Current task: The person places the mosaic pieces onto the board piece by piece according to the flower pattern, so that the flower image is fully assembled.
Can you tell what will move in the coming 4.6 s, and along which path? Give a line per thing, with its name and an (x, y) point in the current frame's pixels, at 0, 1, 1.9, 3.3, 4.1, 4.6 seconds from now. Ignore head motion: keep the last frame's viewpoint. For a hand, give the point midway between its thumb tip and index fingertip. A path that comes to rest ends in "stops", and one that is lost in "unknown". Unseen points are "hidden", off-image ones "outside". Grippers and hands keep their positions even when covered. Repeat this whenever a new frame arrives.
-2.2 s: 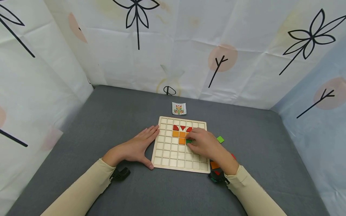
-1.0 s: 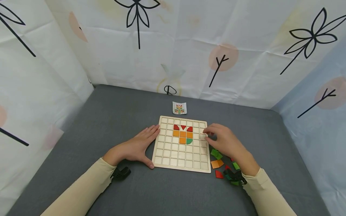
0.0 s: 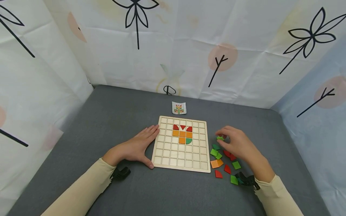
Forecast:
dark green quarter-circle tile: (216, 147) (216, 147) (214, 144) (215, 144) (204, 139) (196, 137)
right hand: (217, 140) (215, 149) (215, 146) (214, 147) (204, 142) (196, 140)

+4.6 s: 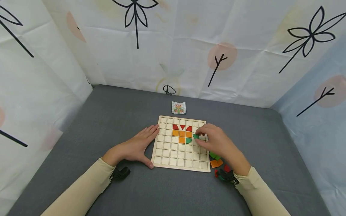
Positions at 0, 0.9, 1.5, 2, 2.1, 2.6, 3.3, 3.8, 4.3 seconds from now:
dark green quarter-circle tile: (196, 137) (184, 136) (176, 137) stops
right hand: (195, 139) (183, 139) (175, 140) (174, 140) (174, 140) (173, 141) (182, 138) (198, 133) (212, 133)

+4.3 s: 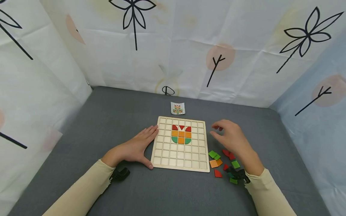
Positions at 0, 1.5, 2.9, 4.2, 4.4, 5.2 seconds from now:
light green square tile: hidden (219, 137) (213, 133) (185, 144) (184, 144) (181, 147)
right hand: (211, 132) (220, 139) (214, 136) (186, 146) (184, 148) (182, 148)

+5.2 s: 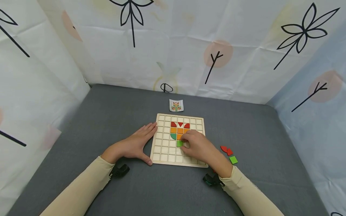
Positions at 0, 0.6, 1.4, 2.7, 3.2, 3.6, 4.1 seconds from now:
red quarter-circle tile: (224, 149) (224, 149) (224, 149) (225, 149) (224, 149) (223, 148) (213, 143)
right hand: (181, 145) (192, 139) (218, 134) (222, 151) (222, 152) (221, 150) (211, 147)

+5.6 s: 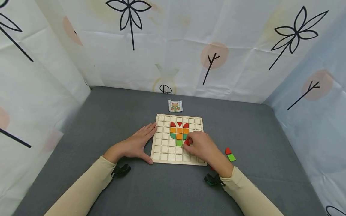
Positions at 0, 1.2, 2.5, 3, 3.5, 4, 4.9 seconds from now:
light green square tile: (209, 149) (209, 149) (209, 149) (210, 148) (210, 142) (202, 140) (193, 143)
right hand: (185, 145) (186, 147) (210, 145) (208, 151) (208, 146) (201, 143) (192, 146)

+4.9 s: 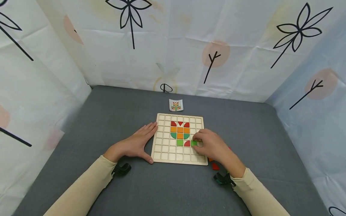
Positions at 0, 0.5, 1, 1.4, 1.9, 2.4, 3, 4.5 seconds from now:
red quarter-circle tile: (229, 151) (229, 151) (229, 151) (229, 151) (229, 151) (228, 151) (228, 148) (214, 137)
right hand: (193, 145) (195, 144) (210, 135) (222, 138) (228, 149) (228, 152) (225, 151) (214, 140)

